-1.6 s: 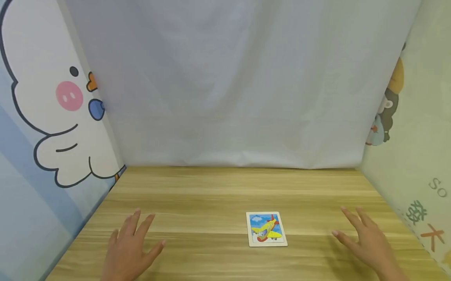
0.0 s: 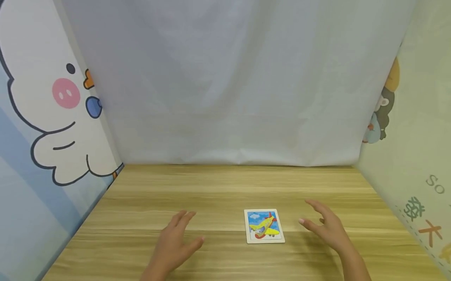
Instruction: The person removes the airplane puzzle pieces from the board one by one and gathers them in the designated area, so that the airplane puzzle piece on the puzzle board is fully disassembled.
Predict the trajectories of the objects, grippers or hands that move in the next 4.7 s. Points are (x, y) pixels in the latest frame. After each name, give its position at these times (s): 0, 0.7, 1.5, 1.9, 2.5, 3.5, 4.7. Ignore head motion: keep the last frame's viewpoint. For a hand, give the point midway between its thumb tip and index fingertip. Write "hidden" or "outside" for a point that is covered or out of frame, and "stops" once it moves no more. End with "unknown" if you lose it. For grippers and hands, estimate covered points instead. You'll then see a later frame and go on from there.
left hand: (199, 219) (212, 215) (228, 220) (237, 221) (248, 230) (259, 244) unknown
right hand: (295, 205) (279, 204) (264, 206) (258, 206) (251, 208) (249, 211) (247, 211)

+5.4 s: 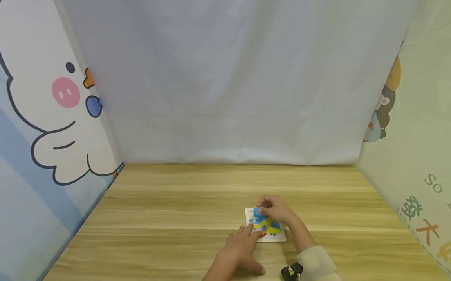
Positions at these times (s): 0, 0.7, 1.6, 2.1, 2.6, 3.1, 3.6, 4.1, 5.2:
blue puzzle piece with cloud: (258, 212) (263, 213) (279, 207) (284, 206) stops
right hand: (254, 205) (259, 205) (274, 199) (279, 197) (280, 198) (280, 198) (279, 198) (266, 200) (258, 211)

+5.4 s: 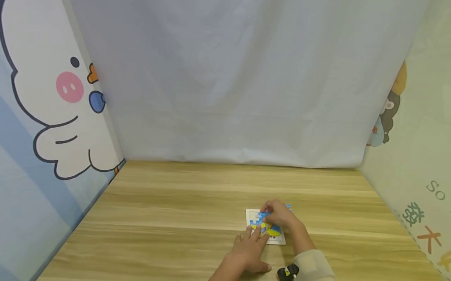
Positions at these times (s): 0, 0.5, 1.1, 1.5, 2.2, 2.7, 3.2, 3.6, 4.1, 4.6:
blue sky puzzle piece: (264, 215) (263, 215) (262, 214) (262, 214) (262, 210) (263, 210) (268, 212) (276, 213) (289, 210) (296, 209)
right hand: (258, 212) (258, 212) (257, 212) (257, 211) (259, 205) (260, 204) (264, 206) (273, 205) (283, 202) (291, 201)

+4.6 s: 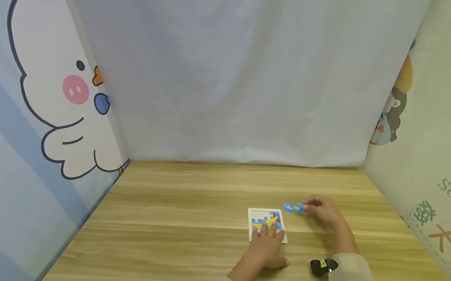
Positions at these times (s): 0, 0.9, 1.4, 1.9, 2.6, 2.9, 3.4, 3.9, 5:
right hand: (296, 201) (299, 200) (300, 201) (299, 201) (285, 205) (277, 207) (273, 213) (273, 214) (274, 207)

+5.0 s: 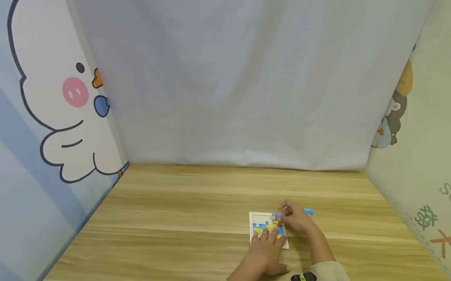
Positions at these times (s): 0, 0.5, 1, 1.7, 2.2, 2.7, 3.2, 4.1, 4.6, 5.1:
puzzle piece with red airplane tail: (277, 218) (283, 217) (297, 218) (314, 217) (324, 214) (327, 213) stops
right hand: (274, 210) (277, 210) (290, 210) (306, 209) (316, 208) (320, 207) (322, 207) (308, 209) (299, 213) (288, 213)

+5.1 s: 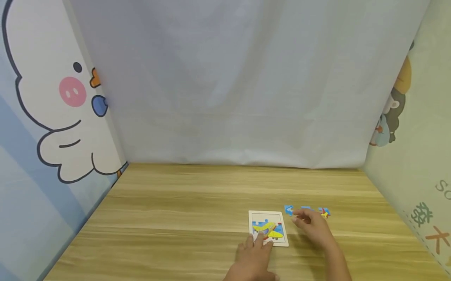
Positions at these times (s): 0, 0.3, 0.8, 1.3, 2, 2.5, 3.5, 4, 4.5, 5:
puzzle piece with yellow wing tip: (257, 226) (257, 226) (257, 226) (257, 226) (258, 227) (259, 226) (261, 224) (274, 225) (288, 222) (293, 220)
right hand: (286, 211) (278, 211) (264, 214) (258, 219) (258, 223) (257, 220) (259, 216) (271, 217) (284, 214) (289, 213)

